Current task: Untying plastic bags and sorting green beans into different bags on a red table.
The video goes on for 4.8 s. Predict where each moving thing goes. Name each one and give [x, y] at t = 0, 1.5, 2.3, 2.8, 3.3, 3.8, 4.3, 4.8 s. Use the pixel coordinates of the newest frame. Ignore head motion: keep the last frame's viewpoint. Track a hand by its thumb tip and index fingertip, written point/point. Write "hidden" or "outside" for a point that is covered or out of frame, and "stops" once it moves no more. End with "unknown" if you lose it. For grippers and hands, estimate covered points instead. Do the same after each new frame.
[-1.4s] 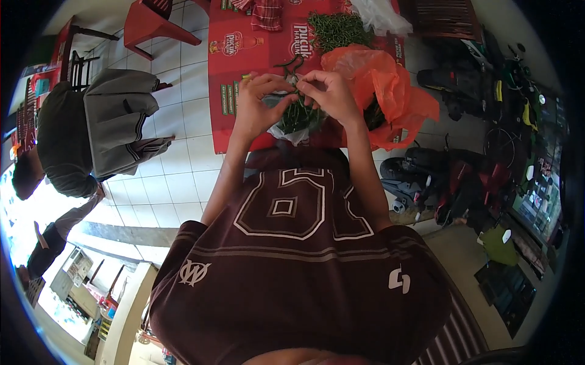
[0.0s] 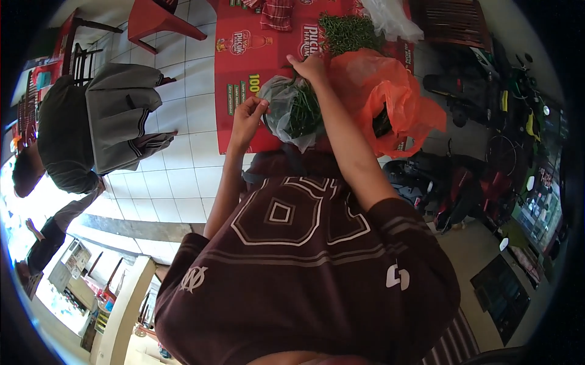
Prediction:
translucent white plastic bag of green beans: [292, 111] [304, 111] [304, 111] [304, 111] [304, 111] [295, 107] stops
single green bean: hidden hidden [340, 69] [300, 63] hidden hidden hidden hidden
left hand: [265, 102]/[268, 104] [299, 74]/[291, 71] [349, 131]/[350, 128] [301, 63]/[292, 61] [377, 137]/[372, 133] [286, 107]/[272, 94] [275, 91]/[270, 87] [269, 80]/[262, 80]
right hand: [288, 59]/[318, 51] [376, 130]/[377, 123] [415, 126]/[407, 119] [410, 126]/[401, 119] [423, 113]/[416, 108] [313, 128]/[312, 112] [298, 106]/[311, 83] [301, 102]/[309, 85]

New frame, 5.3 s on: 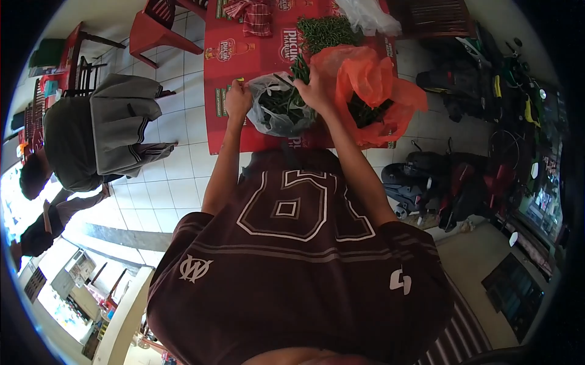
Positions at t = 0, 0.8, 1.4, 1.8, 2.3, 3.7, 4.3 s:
orange plastic bag: [367, 96] [367, 96] [369, 97] [378, 91] [379, 89] [369, 96] [369, 96]
handful of green beans: [300, 71] [344, 99] [373, 119] hidden hidden hidden hidden
left hand: [248, 84]/[242, 85] [312, 90]/[307, 76] [367, 69]/[354, 55] [365, 35]/[358, 27] [371, 39]/[368, 29] [274, 135]/[268, 128] [277, 120]/[271, 117]
right hand: [294, 79]/[302, 67] [343, 91]/[331, 88] [377, 120]/[365, 105] [349, 74]/[364, 58] [343, 91]/[342, 69] [294, 112]/[294, 107] [296, 104]/[294, 106]

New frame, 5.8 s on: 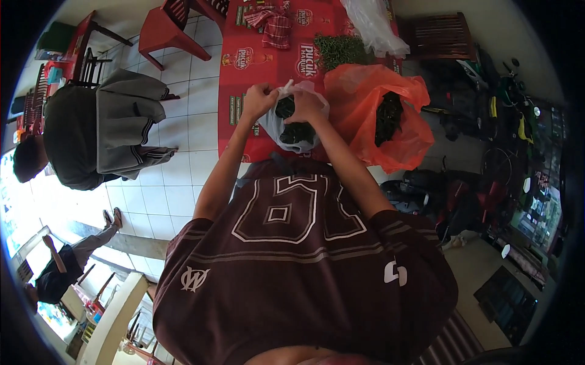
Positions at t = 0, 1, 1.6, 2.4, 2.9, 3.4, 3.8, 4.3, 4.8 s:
orange plastic bag: [378, 116] [378, 116] [378, 116] [378, 116] [378, 116] [378, 116] [378, 116] [373, 115] [362, 115]
handful of green beans: hidden hidden hidden [287, 105] [297, 108] [315, 103] [360, 123] [373, 127] hidden
left hand: [275, 91]/[271, 92] [276, 95]/[268, 89] [272, 93]/[262, 89] [276, 82]/[272, 76] [274, 85]/[268, 77] [272, 77]/[264, 66] [290, 110]/[321, 113] [362, 117]/[349, 102] [336, 104]/[338, 106]
right hand: [287, 122]/[295, 88] [275, 116]/[283, 92] [281, 111]/[284, 102] [288, 121]/[292, 102] [295, 117]/[304, 94] [307, 113]/[313, 96] [348, 135]/[352, 116] [374, 125]/[376, 107] [375, 91]/[374, 75]

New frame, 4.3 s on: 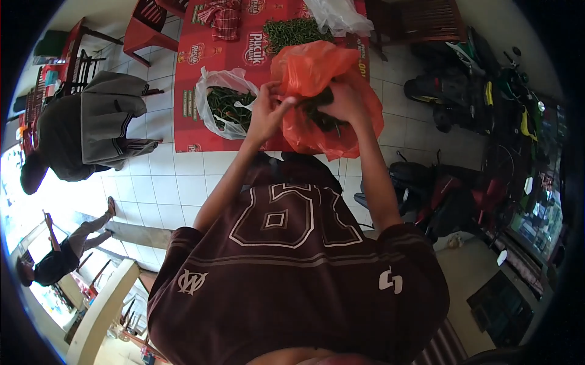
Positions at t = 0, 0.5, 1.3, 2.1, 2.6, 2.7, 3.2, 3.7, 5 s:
translucent white plastic bag of green beans: [227, 103] [227, 103] [227, 103] [227, 103] [227, 103] [227, 103] [230, 98] [243, 104] [245, 95]
orange plastic bag: [324, 98] [314, 98] [312, 88] [315, 90] [315, 97] [314, 100] [319, 100] stops
left hand: [290, 98]/[280, 84] [261, 87]/[264, 89] [307, 149]/[308, 136] [313, 155]/[314, 154] [319, 156]/[317, 154] [320, 157]/[319, 156] [244, 112]/[224, 111] [212, 122]/[207, 117] [217, 119]/[210, 113]
right hand: [320, 108]/[323, 88] [323, 71]/[322, 55] [317, 104]/[314, 85] [321, 119]/[307, 94] [307, 108]/[306, 87] [304, 107]/[305, 89] [293, 111]/[303, 110] [245, 117]/[241, 100] [225, 110]/[232, 87]

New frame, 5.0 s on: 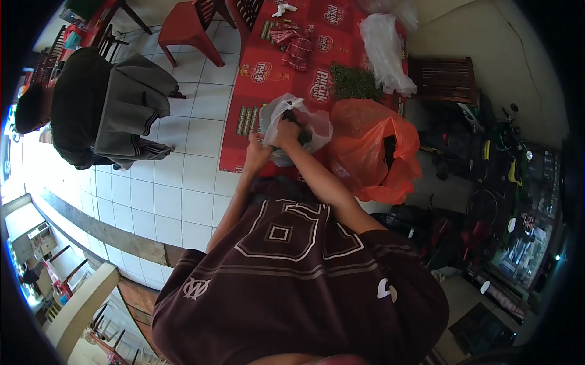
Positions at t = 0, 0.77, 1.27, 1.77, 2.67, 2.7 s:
translucent white plastic bag of green beans: [293, 127] [289, 134] [290, 138] [287, 139] [294, 141] [295, 140]
handful of green beans: hidden [280, 127] [295, 137] [301, 139] [342, 118] [347, 118]
left hand: [271, 146]/[262, 138] [256, 118]/[252, 121] [268, 109]/[261, 107] [274, 108]/[271, 108] [272, 108]/[269, 106] [272, 107]/[269, 103]
right hand: [272, 138]/[283, 117] [283, 138]/[292, 124] [297, 147]/[300, 127] [302, 152]/[309, 136] [331, 130]/[337, 120] [336, 129]/[343, 119]

